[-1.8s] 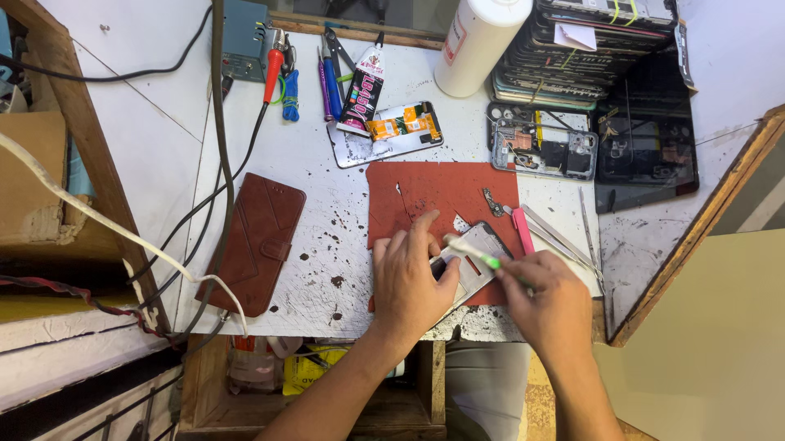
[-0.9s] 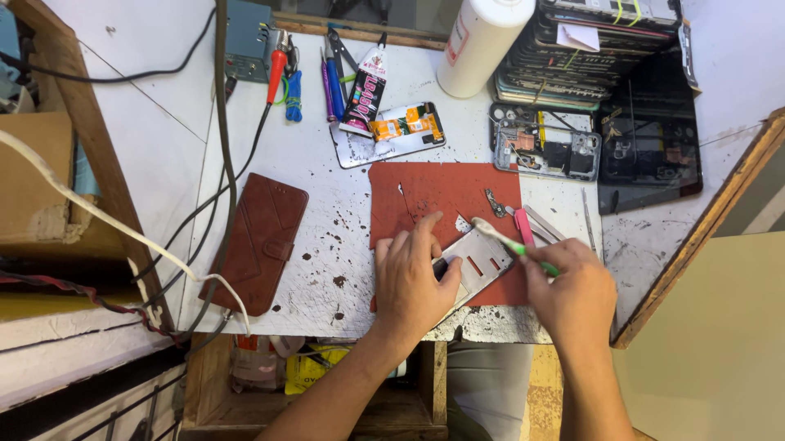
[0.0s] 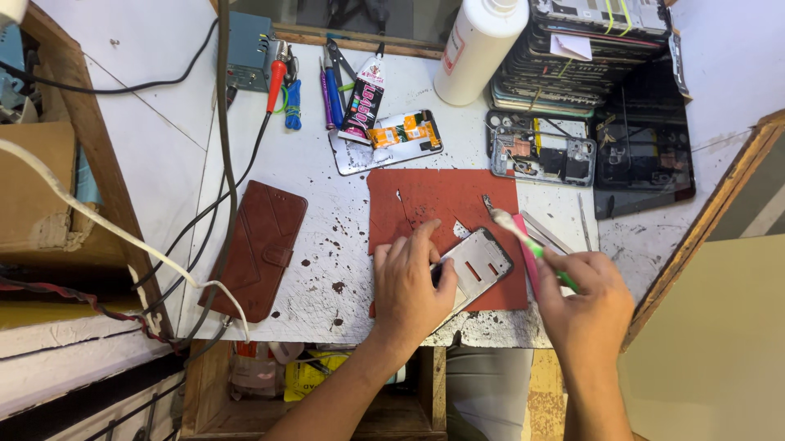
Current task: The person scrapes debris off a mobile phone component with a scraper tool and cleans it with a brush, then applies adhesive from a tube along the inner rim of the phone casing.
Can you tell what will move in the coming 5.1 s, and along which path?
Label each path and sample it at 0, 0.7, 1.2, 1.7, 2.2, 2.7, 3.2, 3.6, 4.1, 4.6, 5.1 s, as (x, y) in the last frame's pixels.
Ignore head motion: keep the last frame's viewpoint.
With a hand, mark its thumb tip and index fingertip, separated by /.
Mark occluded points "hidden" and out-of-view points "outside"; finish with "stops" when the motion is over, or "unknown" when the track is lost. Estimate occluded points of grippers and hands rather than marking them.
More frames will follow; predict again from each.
green and white toothbrush: (541, 255) (526, 259) (520, 262) (526, 270) (590, 279) (570, 283) stops
pink-handled scraper knife: (529, 257) (529, 257) (529, 257) (529, 257) (529, 257) (544, 267) (585, 251) (595, 248) (548, 238) (536, 238) (533, 236)
left hand: (448, 262)/(437, 223) (438, 252)/(431, 220) (442, 260)/(437, 227) (442, 260)/(436, 226) (457, 266)/(457, 238) (456, 273)/(479, 242) (458, 273)/(473, 252) (457, 271)/(469, 250) stops
right hand: (544, 262)/(548, 250) (525, 261)/(532, 254) (520, 265)/(526, 258) (526, 275)/(532, 269) (592, 290)/(596, 272) (533, 287)/(540, 263) (575, 278)/(576, 248) (561, 262)/(560, 252) (493, 255)/(502, 247) (487, 254)/(495, 249) (487, 252)/(496, 248)

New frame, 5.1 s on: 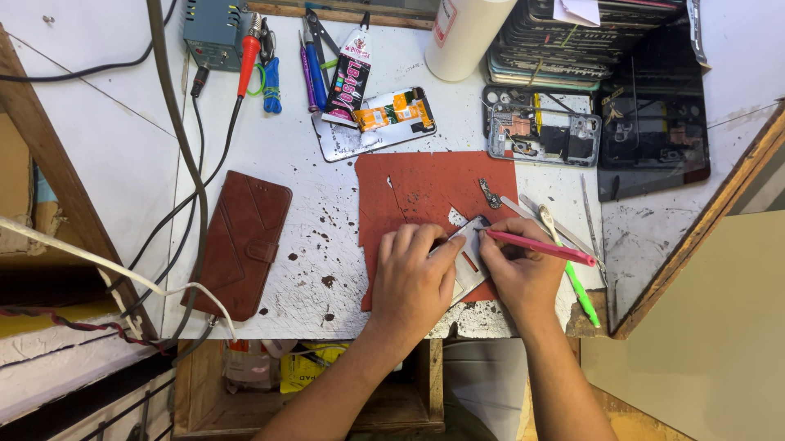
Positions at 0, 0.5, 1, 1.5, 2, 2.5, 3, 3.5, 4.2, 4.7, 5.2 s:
pink-handled scraper knife: (535, 245) (533, 246) (534, 247) (533, 247) (533, 246) (537, 247) (536, 246) (536, 249) (551, 261) (544, 273) (537, 243)
left hand: (451, 260)/(461, 237) (452, 257)/(461, 237) (452, 257)/(461, 237) (452, 257)/(461, 237) (451, 258)/(461, 236) (452, 257)/(460, 235) (452, 259)/(460, 237) (453, 255)/(462, 236) (457, 255)/(467, 236) (468, 263)/(465, 251) (453, 247)/(439, 248)
right hand: (483, 237)/(493, 233) (482, 237)/(490, 234) (483, 236)/(491, 231) (482, 236)/(490, 231) (481, 235)/(487, 232) (482, 236)/(489, 232) (481, 233)/(488, 230) (483, 234)/(490, 229) (490, 230)/(499, 226) (483, 263)/(488, 254) (485, 237)/(495, 229)

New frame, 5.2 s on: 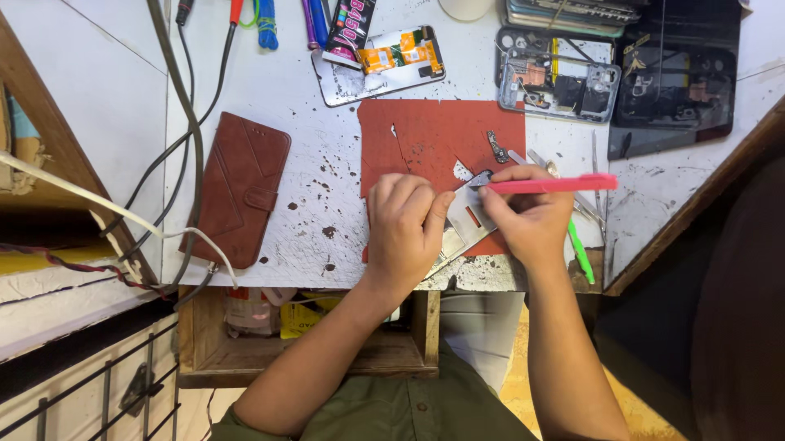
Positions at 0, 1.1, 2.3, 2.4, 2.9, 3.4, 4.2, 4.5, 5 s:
pink-handled scraper knife: (546, 185) (542, 180) (547, 192) (548, 192) (546, 192) (550, 191) (549, 189) (556, 191) (537, 204)
left hand: (451, 198)/(437, 200) (446, 203)/(445, 175) (446, 202)/(448, 181) (446, 202)/(448, 181) (447, 202)/(446, 180) (447, 203)/(446, 181) (448, 202)/(448, 184) (447, 202)/(447, 182) (458, 205)/(456, 189)
right hand: (484, 191)/(496, 183) (483, 178)/(497, 173) (486, 188)/(500, 185) (486, 188)/(501, 185) (485, 189)/(500, 186) (490, 184)/(505, 182) (490, 181)/(505, 178) (497, 179)/(512, 178) (473, 207)/(486, 195)

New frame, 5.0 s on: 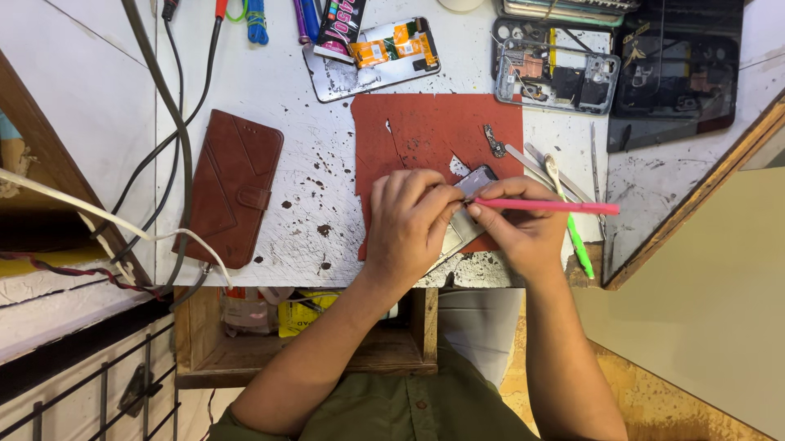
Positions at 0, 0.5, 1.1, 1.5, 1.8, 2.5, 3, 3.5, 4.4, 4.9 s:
pink-handled scraper knife: (540, 205) (546, 181) (547, 179) (550, 182) (552, 180) (550, 179) (593, 206) (571, 216) (552, 216) (559, 193)
silver phone casing: (456, 223) (455, 224) (454, 223) (454, 224) (456, 221) (455, 223) (458, 223) (465, 222) (473, 216) (483, 217)
left hand: (460, 207)/(457, 190) (438, 188)/(427, 193) (447, 191)/(435, 182) (445, 191)/(434, 180) (446, 192)/(435, 182) (448, 194)/(436, 183) (438, 193)/(439, 184) (444, 212)/(441, 203) (451, 210)/(448, 210) (458, 230)/(443, 171)
right hand: (475, 207)/(488, 196) (480, 185)/(498, 181) (485, 178)/(502, 175) (486, 177)/(504, 175) (491, 173)/(506, 173) (490, 171)/(506, 171) (535, 181)/(551, 180) (514, 197)/(525, 196) (502, 218)/(503, 210) (505, 184)/(509, 180)

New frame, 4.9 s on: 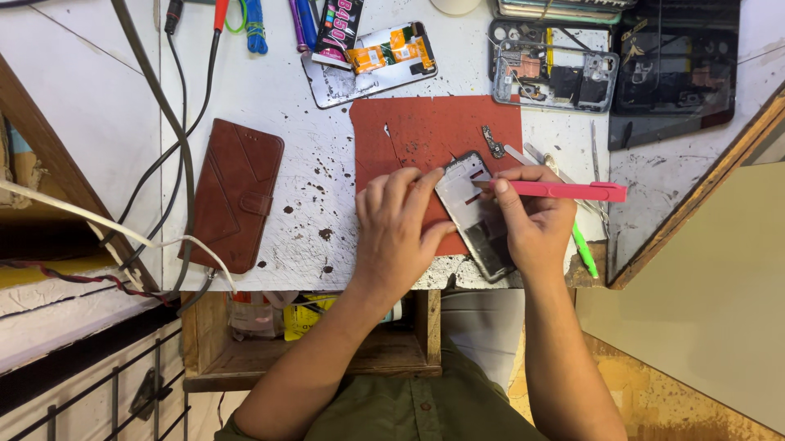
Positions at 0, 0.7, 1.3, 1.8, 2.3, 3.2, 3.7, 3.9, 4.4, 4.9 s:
pink-handled scraper knife: (554, 190) (531, 187) (505, 187) (505, 190) (513, 184) (551, 178) (502, 174) stops
left hand: (454, 230)/(437, 170) (454, 225)/(421, 164) (445, 223)/(416, 165) (444, 223)/(422, 174) (448, 223)/(427, 191) (444, 224)/(424, 192) (439, 221)/(419, 195) stops
right hand: (500, 183)/(504, 178) (465, 197)/(481, 185) (446, 196)/(458, 188) (444, 197)/(458, 188) (451, 185)/(471, 181) (480, 178)/(501, 172) (443, 196)/(457, 183) (442, 197)/(455, 182) (443, 188)/(457, 180) (444, 189)/(458, 181)

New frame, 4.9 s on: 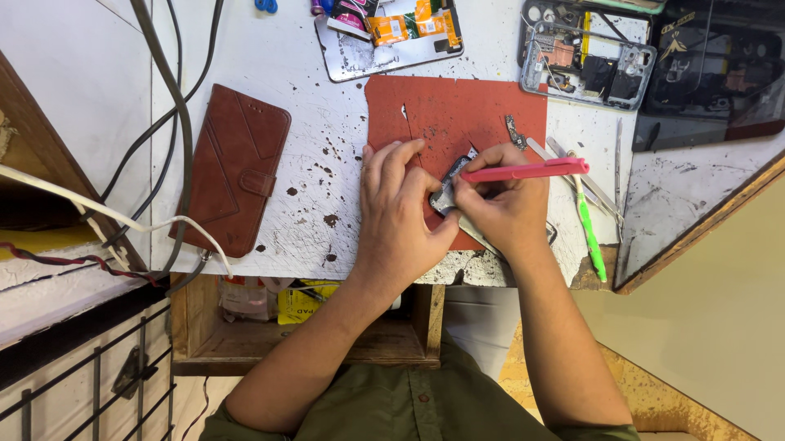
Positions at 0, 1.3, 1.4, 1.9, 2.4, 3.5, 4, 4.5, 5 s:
pink-handled scraper knife: (519, 172) (528, 165) (528, 164) (559, 160) (592, 212) (509, 194) (504, 201) (499, 206) (541, 200)
silver phone casing: (486, 220) (484, 218) (483, 218) (486, 216) (502, 223) (499, 200) stops
left hand: (453, 213)/(434, 188) (453, 212)/(433, 189) (454, 212)/(433, 189) (455, 214)/(437, 185) (467, 242)/(484, 161) (455, 259)/(430, 189) (452, 248)/(427, 188) (455, 250)/(428, 190) (454, 259)/(428, 192)
right hand: (459, 179)/(475, 171) (470, 159)/(484, 158) (472, 157)/(487, 156) (486, 159)/(509, 150) (545, 201)/(541, 189) (448, 202)/(458, 193) (447, 193)/(458, 190) (447, 199)/(455, 195) (475, 193)/(489, 186)

